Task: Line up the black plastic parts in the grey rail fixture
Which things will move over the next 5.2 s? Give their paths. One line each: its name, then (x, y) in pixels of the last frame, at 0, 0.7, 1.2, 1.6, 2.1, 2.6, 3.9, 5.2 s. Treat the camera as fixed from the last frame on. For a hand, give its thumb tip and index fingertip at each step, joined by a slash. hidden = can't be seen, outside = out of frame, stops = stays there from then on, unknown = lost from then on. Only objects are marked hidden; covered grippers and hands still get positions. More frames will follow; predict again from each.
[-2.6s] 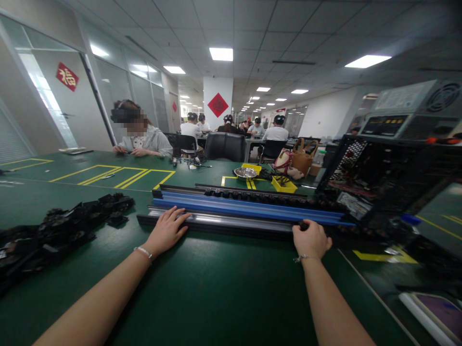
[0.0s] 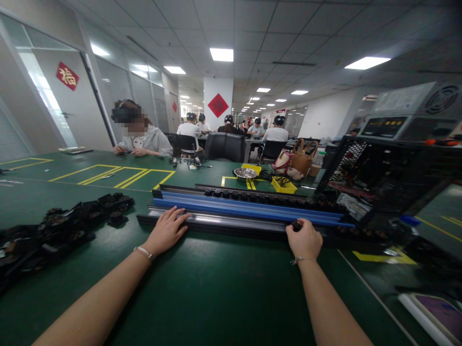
small black plastic part: (297, 226) (293, 226) (291, 226) (290, 226) (286, 226) (284, 225) (279, 225) (271, 224)
right hand: (292, 227)/(298, 221) (289, 226)/(294, 221) (286, 225)/(291, 221) (285, 225)/(290, 220) (281, 225)/(286, 219) (278, 224)/(283, 219) (274, 224)/(278, 219) (267, 223)/(270, 221)

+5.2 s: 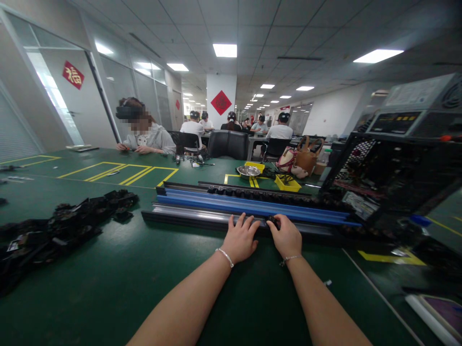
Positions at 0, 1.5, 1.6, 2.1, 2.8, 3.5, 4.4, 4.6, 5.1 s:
small black plastic part: (274, 222) (260, 220) (260, 220) (258, 221) (257, 219) (253, 219) (250, 219) stops
right hand: (270, 221)/(273, 219) (268, 222)/(263, 217) (268, 222)/(262, 217) (268, 222)/(261, 217) (268, 223)/(263, 218) stops

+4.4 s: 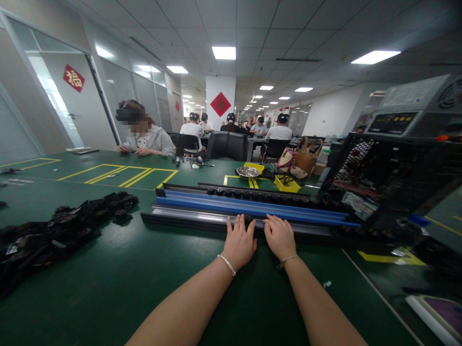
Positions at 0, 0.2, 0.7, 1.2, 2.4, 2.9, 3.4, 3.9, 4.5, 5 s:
small black plastic part: (249, 220) (248, 220) (246, 220) (245, 220) (241, 219) (239, 218) (238, 218) (235, 218) (232, 217) (229, 217)
left hand: (256, 240)/(255, 221) (256, 240)/(254, 221) (255, 239)/(252, 220) (257, 236)/(252, 219) (251, 233)/(247, 219) (249, 232)/(245, 218) (247, 230)/(244, 218) (243, 225)/(242, 218) (239, 223)/(239, 218) (235, 222)/(237, 219)

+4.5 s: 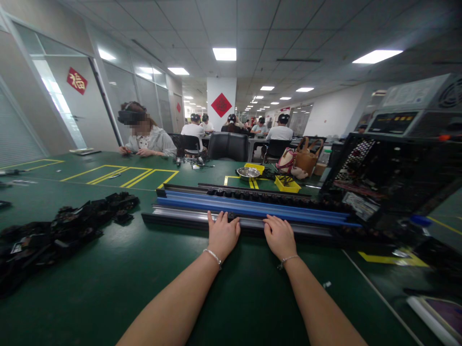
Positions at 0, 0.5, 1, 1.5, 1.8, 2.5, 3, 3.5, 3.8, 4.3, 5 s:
small black plastic part: (232, 217) (229, 217) (226, 216) (225, 216) (223, 215) (220, 214) (219, 214) (218, 213) (216, 214) (214, 213) (212, 213)
left hand: (239, 224)/(239, 219) (235, 223)/(237, 219) (232, 222)/(234, 219) (231, 222)/(233, 218) (229, 221)/(231, 218) (226, 220)/(229, 218) (225, 220)/(227, 217) (223, 220)/(226, 217) (221, 219)/(224, 217) (219, 219)/(223, 216) (217, 218)/(220, 217)
right hand: (267, 224)/(262, 222) (267, 224)/(262, 222) (268, 225)/(262, 222) (267, 224)/(262, 223) (268, 225)/(262, 223) (268, 224)/(262, 224) (260, 227)/(264, 232) (258, 230)/(265, 231) stops

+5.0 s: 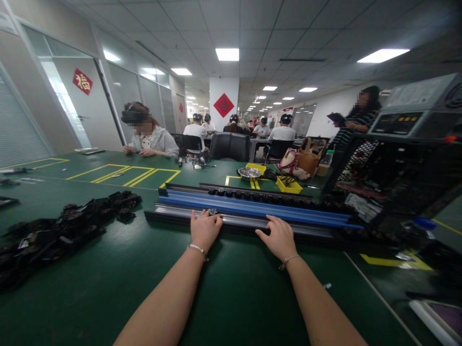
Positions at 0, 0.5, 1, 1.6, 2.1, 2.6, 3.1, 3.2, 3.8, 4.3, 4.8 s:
small black plastic part: (212, 212) (213, 212) (211, 212) (210, 212) (210, 212) (205, 211) (201, 210) (201, 210) (197, 210) (195, 210) (191, 209)
left hand: (217, 217)/(221, 216) (217, 217)/(221, 216) (215, 217)/(219, 216) (216, 218)/(218, 215) (218, 219)/(219, 214) (212, 217)/(213, 213) (207, 216)/(209, 212) (206, 215)/(209, 212) (203, 214)/(205, 211) (200, 213)/(204, 211) (196, 212)/(199, 210)

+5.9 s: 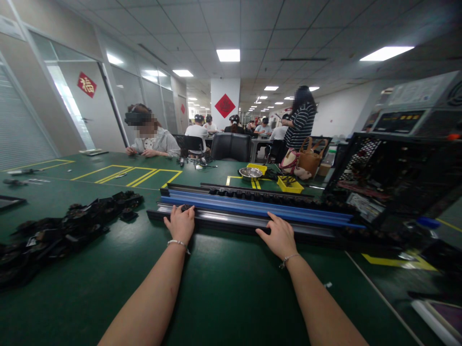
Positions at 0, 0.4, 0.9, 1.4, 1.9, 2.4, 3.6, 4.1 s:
small black plastic part: (186, 208) (184, 208) (182, 207) (180, 206) (177, 207) (175, 207) (171, 206) (168, 205)
left hand: (191, 210)/(194, 208) (189, 209)/(192, 208) (188, 208)/(189, 208) (186, 207)/(186, 207) (184, 206)/(181, 207) (182, 206)/(180, 206) (177, 205)/(175, 205) (174, 205)/(174, 204)

